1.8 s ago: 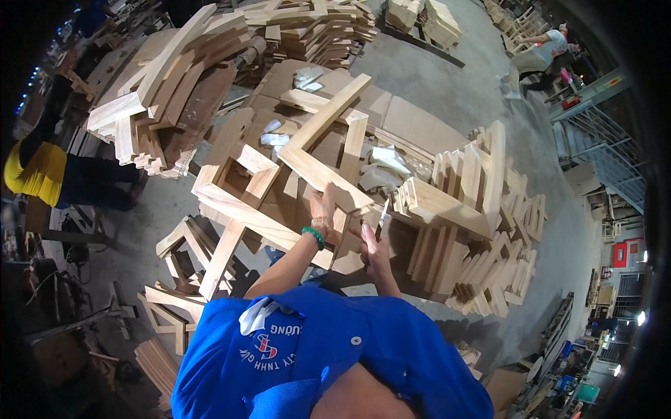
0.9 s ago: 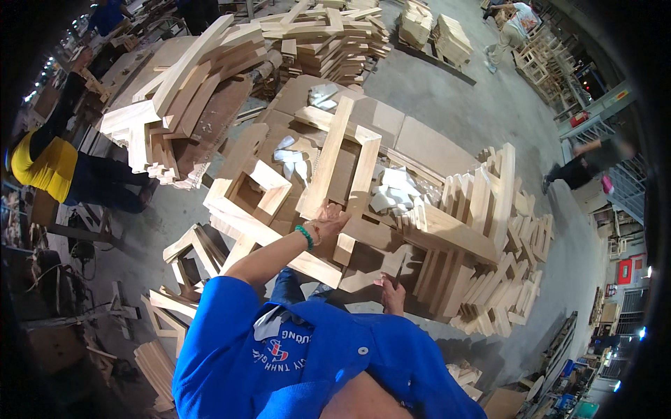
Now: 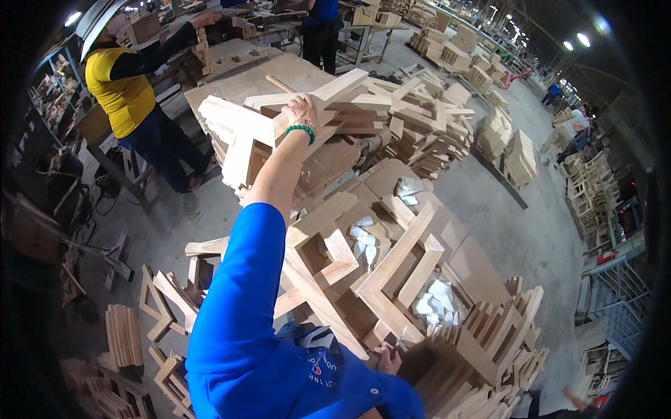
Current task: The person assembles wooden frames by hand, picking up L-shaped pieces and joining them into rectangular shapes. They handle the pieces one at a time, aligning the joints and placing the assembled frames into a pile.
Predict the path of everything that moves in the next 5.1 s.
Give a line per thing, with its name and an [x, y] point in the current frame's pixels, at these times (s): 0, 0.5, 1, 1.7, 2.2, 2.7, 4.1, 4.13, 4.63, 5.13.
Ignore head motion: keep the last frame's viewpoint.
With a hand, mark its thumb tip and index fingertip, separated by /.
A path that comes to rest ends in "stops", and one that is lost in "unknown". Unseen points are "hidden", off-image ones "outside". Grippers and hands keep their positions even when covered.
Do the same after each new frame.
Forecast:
small metal putty knife: [398, 341] [392, 330] [416, 340] [432, 331] [444, 331] [424, 346] [400, 369] [398, 369] [422, 340] [424, 380]
L-shaped wooden piece: [311, 104] [264, 71] [364, 208] [425, 274] [429, 268] [430, 263] [382, 317] [381, 317] [428, 282] [424, 277]
left hand: [309, 110]/[303, 94] [275, 54]/[275, 38] [329, 132]/[385, 117] [404, 206]/[435, 188] [402, 210]/[440, 195] [408, 219]/[436, 199] [386, 311]/[407, 319] [384, 309]/[408, 316] [443, 307]/[441, 268] [424, 293]/[415, 263]
right hand: [386, 345]/[385, 342] [381, 337]/[380, 333] [414, 359]/[413, 347] [447, 354]/[449, 344] [459, 356]/[463, 347] [441, 365]/[443, 356] [393, 381]/[415, 355] [394, 380]/[416, 354] [401, 348]/[413, 327] [415, 374]/[415, 367]

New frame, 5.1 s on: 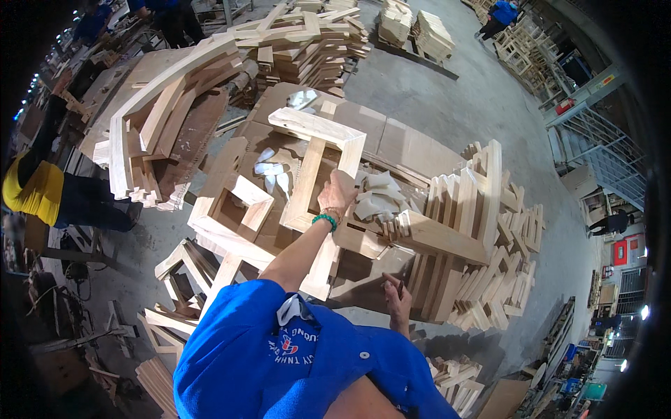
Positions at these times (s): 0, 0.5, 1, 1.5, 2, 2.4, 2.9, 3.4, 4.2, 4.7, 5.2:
small metal putty knife: [402, 286] [391, 273] [360, 254] [332, 247] [354, 227] [375, 243] [386, 240] [414, 204] [443, 200] [435, 230] [336, 245]
L-shaped wooden piece: [345, 178] [346, 178] [339, 193] stops
L-shaped wooden piece: [157, 82] [157, 82] [157, 89] [163, 81] [272, 37] [322, 34] [285, 17] [292, 57] [283, 56] [342, 125] [296, 145]
left hand: [359, 194]/[333, 169] [357, 188]/[331, 173] [139, 146]/[115, 147] [138, 169]/[120, 169] [215, 192]/[170, 175] [252, 206]/[188, 167] [253, 220]/[310, 226] [257, 226]/[314, 241] [267, 220]/[286, 216] [297, 227]/[280, 215] [305, 222]/[284, 222]
right hand: [387, 284]/[386, 275] [378, 281]/[376, 275] [356, 262]/[355, 256] [332, 256]/[333, 252] [351, 239]/[350, 232] [373, 255]/[372, 251] [378, 254]/[375, 246] [410, 241]/[417, 214] [433, 234]/[440, 212] [417, 252]/[409, 244] [322, 260]/[321, 258]

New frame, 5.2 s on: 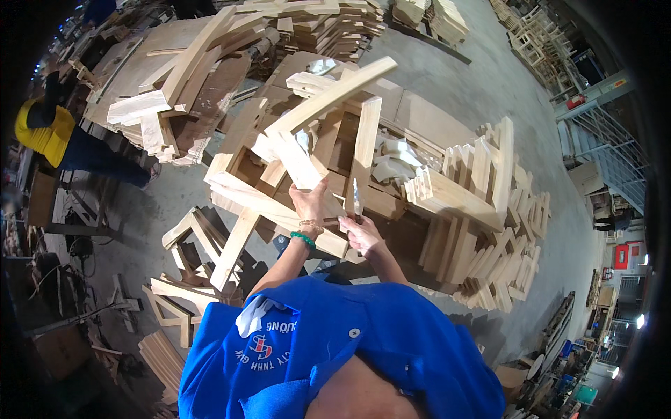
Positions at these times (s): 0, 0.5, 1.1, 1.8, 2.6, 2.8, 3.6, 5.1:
small metal putty knife: [356, 201] [417, 214] [401, 238] [383, 219] [357, 192] [376, 177] [340, 175] [469, 189]
L-shaped wooden piece: [320, 104] [324, 127] [328, 122] [324, 126] stops
L-shaped wooden piece: [190, 60] [190, 60] [190, 60] [192, 56] [104, 54] [143, 70] [251, 91] [303, 89]
left hand: [325, 179]/[303, 180] [372, 222]/[370, 219] [346, 198]/[364, 176] [225, 58]/[204, 45] [86, 37]/[112, 12] [110, 61]/[151, 14] [211, 63]/[252, 31] [260, 84]/[275, 80]
right hand: [342, 216]/[341, 215] [402, 217]/[398, 223] [390, 242]/[389, 238] [377, 227]/[375, 223] [363, 212]/[359, 201] [393, 202]/[385, 185] [384, 199]/[372, 179] [420, 179]/[425, 160]

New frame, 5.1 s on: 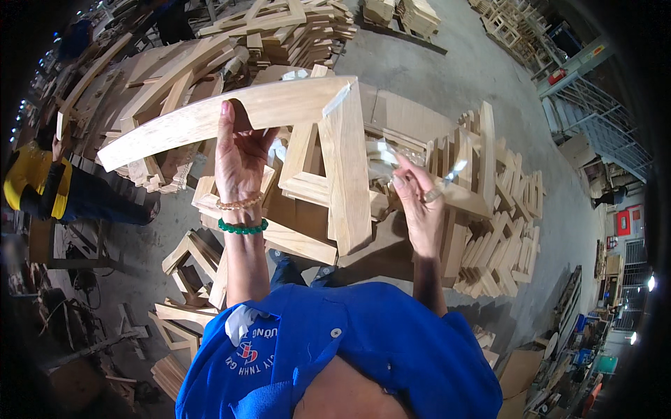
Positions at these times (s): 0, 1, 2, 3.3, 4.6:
small metal putty knife: [445, 181] [420, 166] [365, 165] [358, 169] [226, 93]
L-shaped wooden piece: [262, 107] [373, 150] [351, 153] [344, 168] [344, 168]
L-shaped wooden piece: hidden [163, 85] [163, 85] [154, 86] [282, 92]
left hand: [223, 108]/[238, 101] [360, 133]/[383, 119] [367, 225]/[331, 196] [142, 150]/[133, 162] [238, 220]/[185, 171]
right hand: [392, 179]/[395, 159] [411, 185]/[395, 186] [356, 173]/[369, 175] [358, 181]/[360, 169] [292, 77]/[258, 77]

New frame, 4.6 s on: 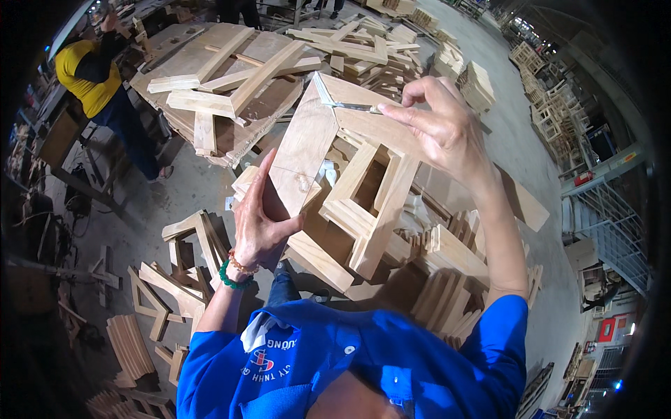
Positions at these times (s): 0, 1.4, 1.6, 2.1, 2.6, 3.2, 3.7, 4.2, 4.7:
small metal putty knife: [354, 107] [414, 150] [401, 153] [508, 238] [434, 190] [380, 144] [389, 158] [389, 193] [388, 232]
L-shaped wooden piece: [393, 128] [368, 84] [367, 87] [356, 76] [415, 151] [361, 152] [368, 147] [363, 152] [366, 142]
L-shaped wooden piece: [259, 80] [259, 80] [259, 80] [259, 80] [259, 80] [259, 80] [259, 80] [259, 80] [269, 66]
left hand: [303, 217]/[272, 152] [336, 191]/[396, 197] [337, 192]/[392, 200] [314, 183]/[308, 171] [344, 213]/[322, 195] [382, 234]/[377, 236] [350, 203]/[349, 212] [268, 83]/[259, 71] [269, 89]/[252, 80]
right hand: [410, 122]/[390, 109] [420, 197]/[426, 174] [412, 199]/[414, 175] [491, 241]/[490, 230] [431, 201]/[425, 199] [359, 151]/[363, 157] [379, 172]/[386, 169] [369, 243]/[384, 215] [385, 239]/[400, 220]

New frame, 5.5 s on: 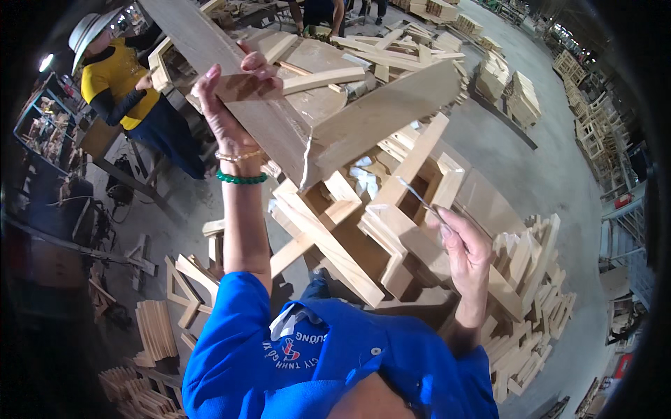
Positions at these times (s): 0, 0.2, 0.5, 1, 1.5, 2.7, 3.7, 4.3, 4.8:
small metal putty knife: [423, 201] [406, 202] [415, 213] [393, 244] [491, 198] [518, 273] [441, 288] [470, 280] [469, 279]
L-shaped wooden piece: [246, 89] [287, 169] [355, 288] [357, 225] [462, 185] [492, 222] [418, 204] [449, 202] [441, 203]
left hand: [205, 73]/[244, 46] [244, 98]/[282, 65] [289, 124]/[327, 89] [304, 119]/[338, 98] [348, 124]/[358, 120] [421, 121]/[421, 116] [429, 199]/[423, 177] [454, 210]/[431, 193] [446, 212]/[432, 194]
right hand: [448, 229]/[444, 210] [444, 235]/[439, 214] [449, 246]/[442, 225] [431, 269]/[420, 256] [499, 245]/[506, 226] [494, 280]/[490, 269] [430, 291]/[447, 263] [449, 278]/[449, 268] [449, 278]/[447, 271]

